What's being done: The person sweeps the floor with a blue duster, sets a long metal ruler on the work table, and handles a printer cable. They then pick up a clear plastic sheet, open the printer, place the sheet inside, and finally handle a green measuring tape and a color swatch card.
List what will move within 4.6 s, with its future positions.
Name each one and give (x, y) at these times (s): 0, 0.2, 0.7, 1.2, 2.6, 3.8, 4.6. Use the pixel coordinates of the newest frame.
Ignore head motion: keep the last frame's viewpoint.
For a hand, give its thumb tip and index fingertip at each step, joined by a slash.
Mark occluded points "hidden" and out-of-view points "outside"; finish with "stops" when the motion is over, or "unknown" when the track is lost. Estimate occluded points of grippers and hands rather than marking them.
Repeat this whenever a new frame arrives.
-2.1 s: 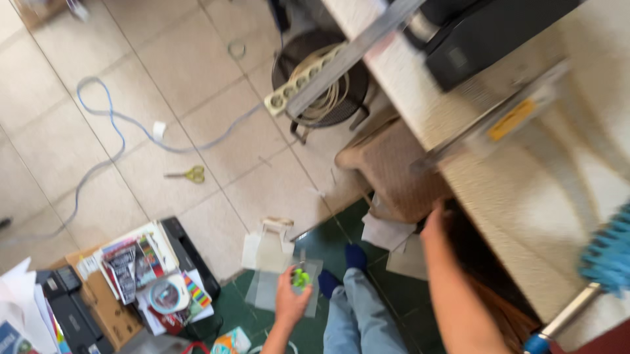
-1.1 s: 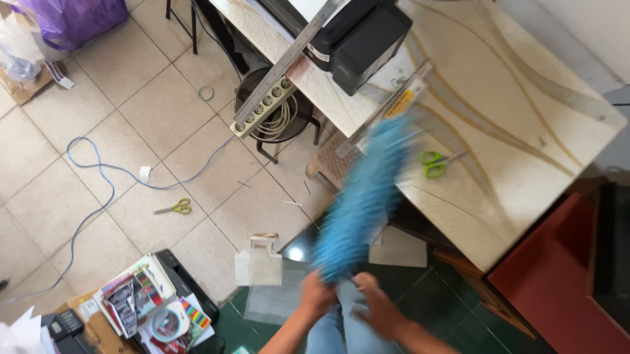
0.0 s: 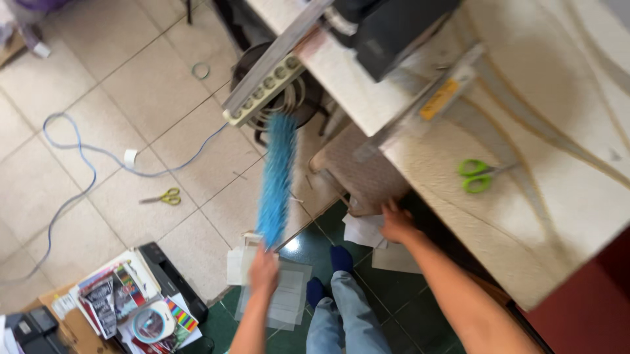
blue duster: (278, 185) (285, 251) outside (596, 184) (596, 184) (596, 184) hidden
cream power strip with coiled cord: (266, 90) (266, 90) (266, 90) (266, 90) (243, 169) outside outside
left hand: (274, 247)/(266, 234) (261, 301)/(250, 287) (467, 301)/(486, 265) (249, 194)/(241, 179) (249, 147)/(263, 166) outside outside
right hand: (381, 230)/(382, 199) (386, 232)/(389, 219) (486, 229)/(479, 228) (370, 196)/(379, 183) (278, 166)/(278, 173) outside outside

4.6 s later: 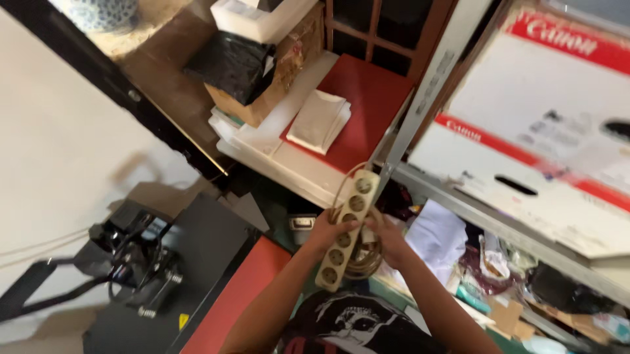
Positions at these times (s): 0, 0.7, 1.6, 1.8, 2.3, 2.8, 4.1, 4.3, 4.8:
cream power strip with coiled cord: (348, 230) (336, 180) (353, 144) (353, 146) (353, 146) (353, 146) hidden hidden hidden
left hand: (357, 225)/(348, 213) (340, 164)/(330, 170) (354, 134)/(344, 123) (343, 142)/(336, 133) (294, 139)/(288, 143) (289, 141)/(283, 144) outside outside outside
right hand: (364, 223)/(364, 213) (343, 169)/(352, 168) (357, 132)/(376, 136) (362, 143)/(380, 148) (362, 163)/(362, 169) (361, 178)/(365, 181) (273, 326)/(270, 311) outside outside

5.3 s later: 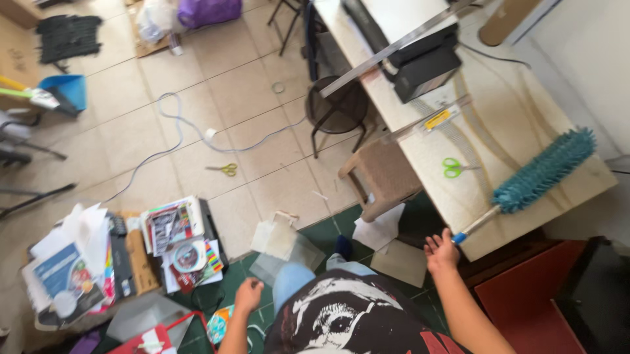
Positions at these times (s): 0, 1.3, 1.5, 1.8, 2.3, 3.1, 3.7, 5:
long metal ruler: (396, 47) (469, 55) (516, 99) (466, 130) (459, 120) (472, 110) (475, 109) (607, 59)
short metal ruler: (425, 118) (425, 118) (425, 118) (441, 115) (417, 129) (423, 142) (437, 146) (481, 129)
clear packet with yellow label: (438, 119) (438, 119) (438, 119) (441, 121) (416, 105) (410, 110) stops
left hand: (268, 276)/(263, 272) (394, 132)/(400, 127) (404, 151)/(408, 143) (419, 149)/(426, 123) (396, 131)/(397, 116) (397, 160)/(397, 157) (401, 165)/(397, 160) (436, 148)/(435, 150)
right hand: (449, 224)/(439, 231) (410, 139)/(412, 136) (431, 169)/(435, 166) (430, 167)/(431, 165) (424, 146)/(427, 146) (404, 162)/(400, 163) (408, 163)/(411, 163) (491, 93)/(486, 105)

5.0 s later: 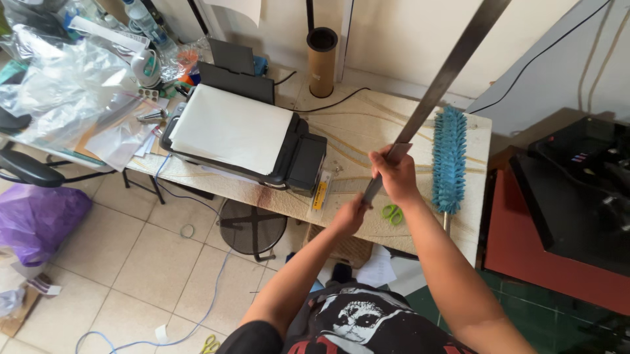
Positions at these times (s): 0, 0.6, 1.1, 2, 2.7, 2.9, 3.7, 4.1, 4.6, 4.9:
long metal ruler: (433, 98) (417, 97) (336, 79) (77, 208) outside outside outside outside outside outside
short metal ruler: (386, 172) (376, 174) (312, 189) (100, 272) outside outside outside outside outside outside
left hand: (367, 206)/(367, 205) (366, 203)/(364, 199) (309, 242)/(303, 239) (114, 312)/(110, 317) outside outside outside outside outside outside
right hand: (374, 158)/(377, 165) (361, 173)/(365, 172) (301, 195)/(297, 192) (78, 267)/(75, 260) outside outside (75, 145)/(92, 149) (45, 123)/(62, 122) outside outside

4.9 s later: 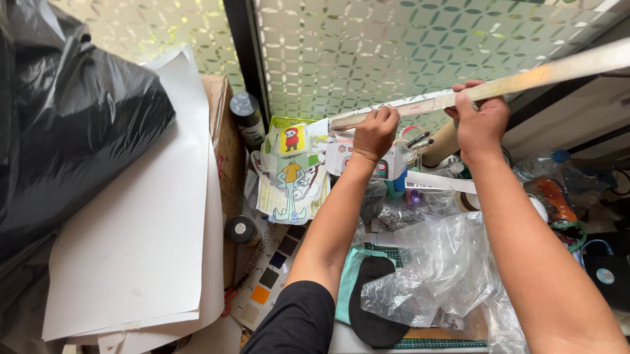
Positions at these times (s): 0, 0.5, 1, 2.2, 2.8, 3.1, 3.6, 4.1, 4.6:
long metal ruler: (487, 90) (451, 101) (416, 99) hidden hidden hidden hidden hidden hidden
left hand: (391, 120)/(393, 113) (350, 122)/(358, 119) (361, 129)/(355, 118) (621, 353)/(606, 343) (622, 259)/(599, 261) (608, 250)/(607, 249) outside outside outside
right hand: (459, 94)/(466, 83) (375, 109)/(390, 108) (460, 313)/(467, 295) outside outside outside outside outside outside

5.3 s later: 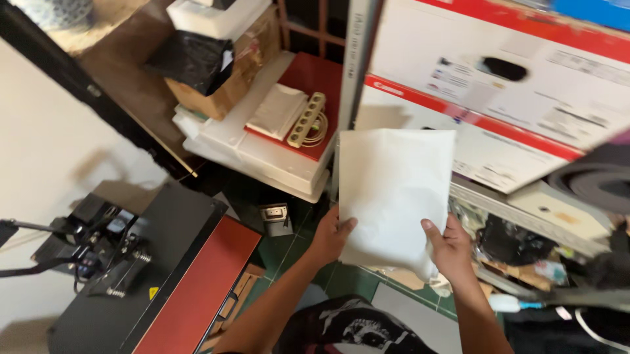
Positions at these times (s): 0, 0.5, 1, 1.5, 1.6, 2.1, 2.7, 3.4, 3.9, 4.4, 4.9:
stack of white paper sheets: (394, 199) (316, 80) (278, 95) (279, 106) (278, 111) (278, 107) (277, 108) (277, 108) (277, 108) hidden hidden
left hand: (354, 218)/(356, 205) (282, 105)/(282, 99) (241, 119)/(246, 118) (252, 123)/(252, 121) (255, 127)/(254, 124) (254, 123)/(252, 121) (266, 139)/(262, 134) (315, 190)/(316, 185) (278, 279)/(267, 272) outside outside
right hand: (427, 223)/(427, 215) (334, 107)/(340, 95) (298, 102)/(303, 94) (293, 120)/(303, 120) (292, 124)/(305, 124) (294, 125)/(305, 120) (283, 152)/(294, 142) (337, 187)/(343, 183) (305, 235)/(302, 225) outside outside

